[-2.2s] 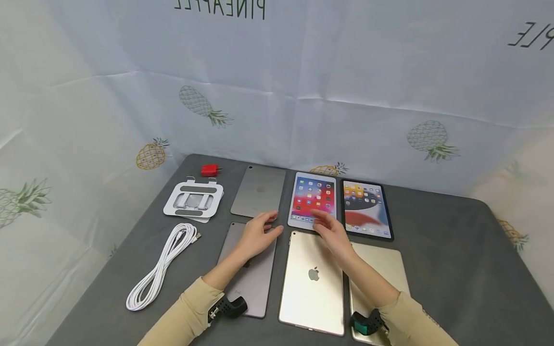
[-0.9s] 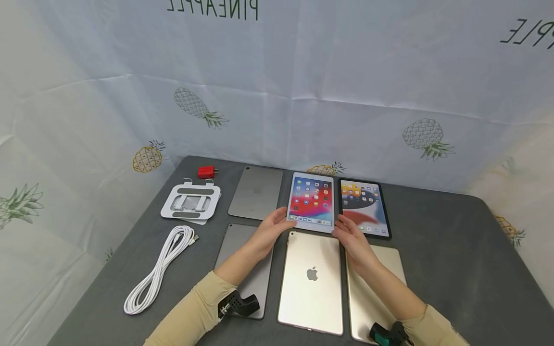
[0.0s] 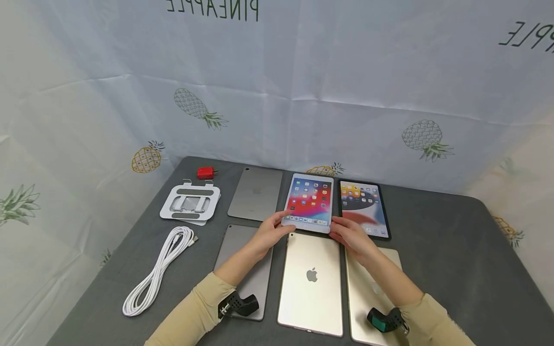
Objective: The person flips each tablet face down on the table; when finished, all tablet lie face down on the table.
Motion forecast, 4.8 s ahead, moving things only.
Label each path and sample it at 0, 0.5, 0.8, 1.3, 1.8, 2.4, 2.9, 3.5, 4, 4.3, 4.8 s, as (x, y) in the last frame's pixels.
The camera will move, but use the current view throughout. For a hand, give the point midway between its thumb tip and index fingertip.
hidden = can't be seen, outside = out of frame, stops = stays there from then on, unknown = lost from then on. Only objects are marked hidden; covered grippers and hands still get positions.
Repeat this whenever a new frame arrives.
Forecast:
small gold tablet with white bezel: (309, 203) (312, 197) (316, 193) (306, 192) (300, 185) (296, 189) (303, 196) (309, 203) (310, 207) (310, 204) (309, 201)
left hand: (293, 220) (299, 224) (305, 227) (300, 194) (304, 183) (286, 183) (283, 193) (294, 219) stops
right hand: (333, 222) (332, 211) (335, 199) (309, 197) (299, 211) (303, 214) (324, 220) (332, 224) stops

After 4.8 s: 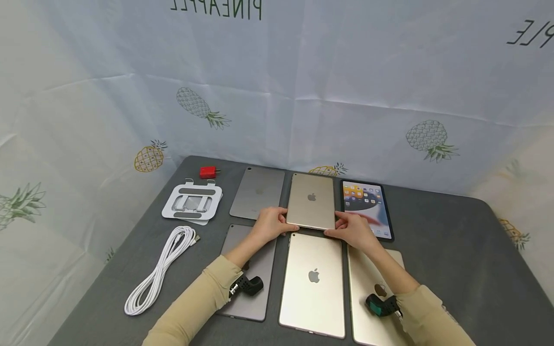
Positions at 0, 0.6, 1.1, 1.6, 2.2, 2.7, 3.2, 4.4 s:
small dark gray tablet with black bezel: (366, 209) (366, 209) (366, 209) (366, 209) (366, 209) (369, 210) (368, 210) (363, 197)
left hand: (293, 220) (295, 222) (294, 230) (295, 220) (334, 218) (352, 226) stops
right hand: (331, 224) (331, 226) (330, 227) (334, 226) (377, 222) (392, 235) (390, 235) (391, 205)

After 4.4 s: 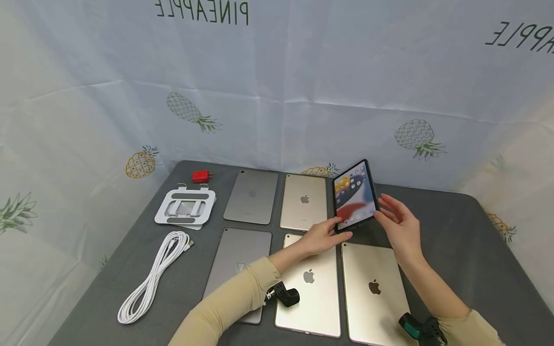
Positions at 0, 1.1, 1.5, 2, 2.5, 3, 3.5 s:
small dark gray tablet with black bezel: (354, 196) (332, 186) (330, 189) (328, 191) (337, 198) (356, 211) (361, 218)
left hand: (348, 228) (336, 192) (335, 193) (326, 194) (326, 201) (339, 216) (342, 227)
right hand: (382, 204) (337, 205) (336, 221) (336, 221) (350, 225) (375, 238) (386, 240)

